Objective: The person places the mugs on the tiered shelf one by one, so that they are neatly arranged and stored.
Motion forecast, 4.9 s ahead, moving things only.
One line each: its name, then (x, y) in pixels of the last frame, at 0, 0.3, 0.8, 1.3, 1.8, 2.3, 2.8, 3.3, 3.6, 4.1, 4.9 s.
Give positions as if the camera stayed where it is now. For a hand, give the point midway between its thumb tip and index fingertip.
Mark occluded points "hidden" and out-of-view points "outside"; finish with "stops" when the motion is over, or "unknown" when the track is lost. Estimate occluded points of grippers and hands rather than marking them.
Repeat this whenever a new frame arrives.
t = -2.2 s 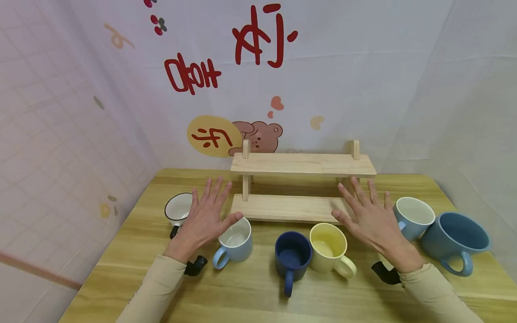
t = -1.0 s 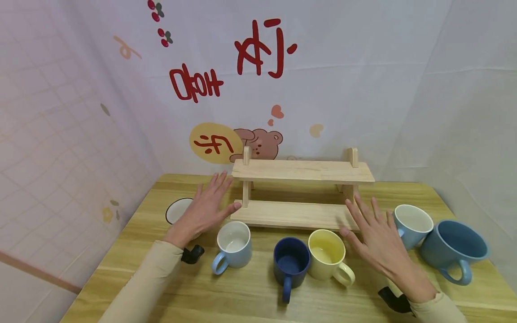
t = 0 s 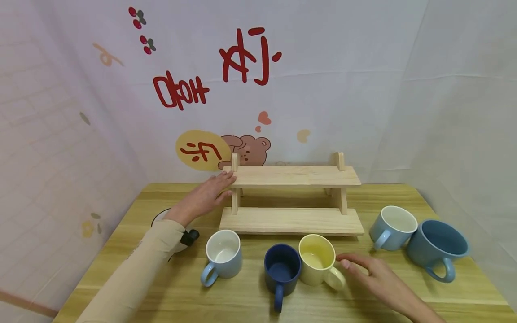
yellow mug: (317, 259) (317, 259) (317, 259) (331, 229) (342, 184) (337, 165) (330, 161) stops
left hand: (233, 186) (230, 185) (229, 183) (230, 182) (230, 182) (231, 182) (231, 182) (231, 181) (231, 182) (231, 182) (205, 211)
right hand: (340, 263) (339, 276) (343, 276) (356, 252) (361, 210) (347, 180) (334, 171) (329, 168) (333, 172) (336, 216) (332, 239)

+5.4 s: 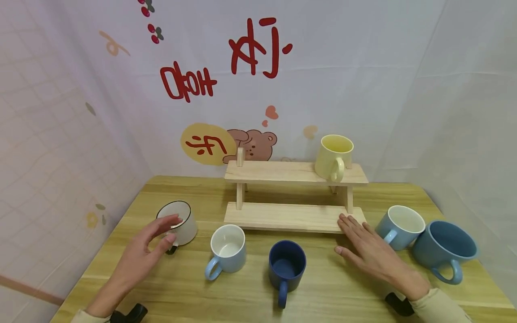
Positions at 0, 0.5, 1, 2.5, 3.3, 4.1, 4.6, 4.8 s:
white mug with black rim and handle: (177, 223) (177, 223) (177, 223) (176, 226) (210, 188) (283, 158) (296, 153) (299, 153)
left hand: (174, 227) (146, 236) (156, 242) (160, 249) (190, 212) (275, 174) (299, 165) (303, 165)

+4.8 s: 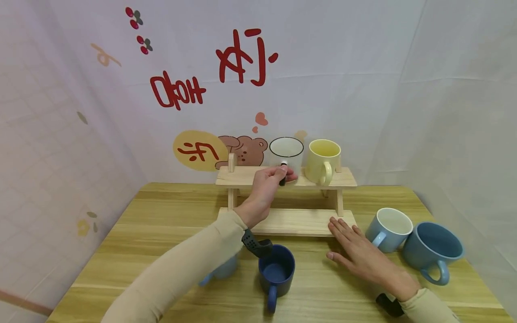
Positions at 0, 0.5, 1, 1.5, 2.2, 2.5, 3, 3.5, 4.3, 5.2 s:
light blue mug with white inside: (224, 266) (224, 266) (224, 266) (224, 266) (224, 266) (224, 266) (224, 266) (224, 266) (205, 255) (208, 251)
left hand: (291, 170) (297, 170) (296, 171) (284, 175) (246, 194) (233, 210) (206, 229) (188, 254) (203, 283) (200, 279)

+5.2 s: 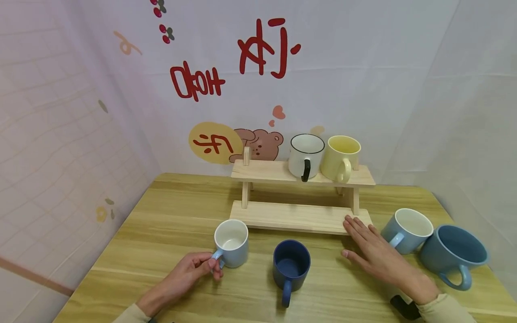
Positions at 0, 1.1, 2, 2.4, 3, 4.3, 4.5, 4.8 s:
light blue mug with white inside: (232, 243) (233, 208) (255, 171) (261, 157) (264, 152) (270, 154) stops
left hand: (216, 270) (223, 236) (249, 196) (256, 179) (264, 170) (275, 170) stops

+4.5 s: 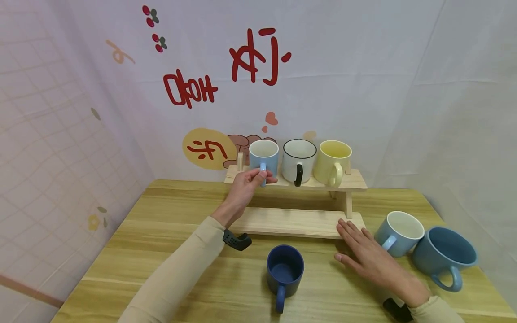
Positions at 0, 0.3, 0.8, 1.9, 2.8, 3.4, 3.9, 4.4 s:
left hand: (270, 174) (270, 174) (261, 183) (248, 239) (264, 295) (278, 305) (281, 308) (264, 297)

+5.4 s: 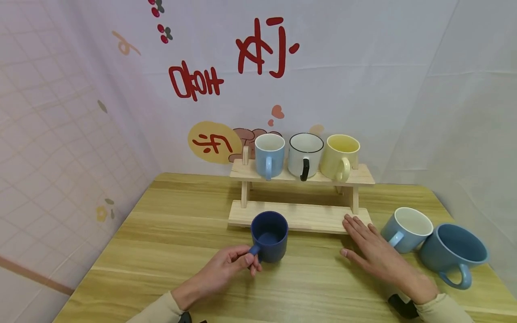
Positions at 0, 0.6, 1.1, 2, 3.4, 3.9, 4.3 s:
navy blue mug: (270, 236) (258, 215) (255, 207) (256, 199) stops
left hand: (256, 265) (249, 243) (249, 233) (255, 221) (245, 220) (238, 217) (239, 216)

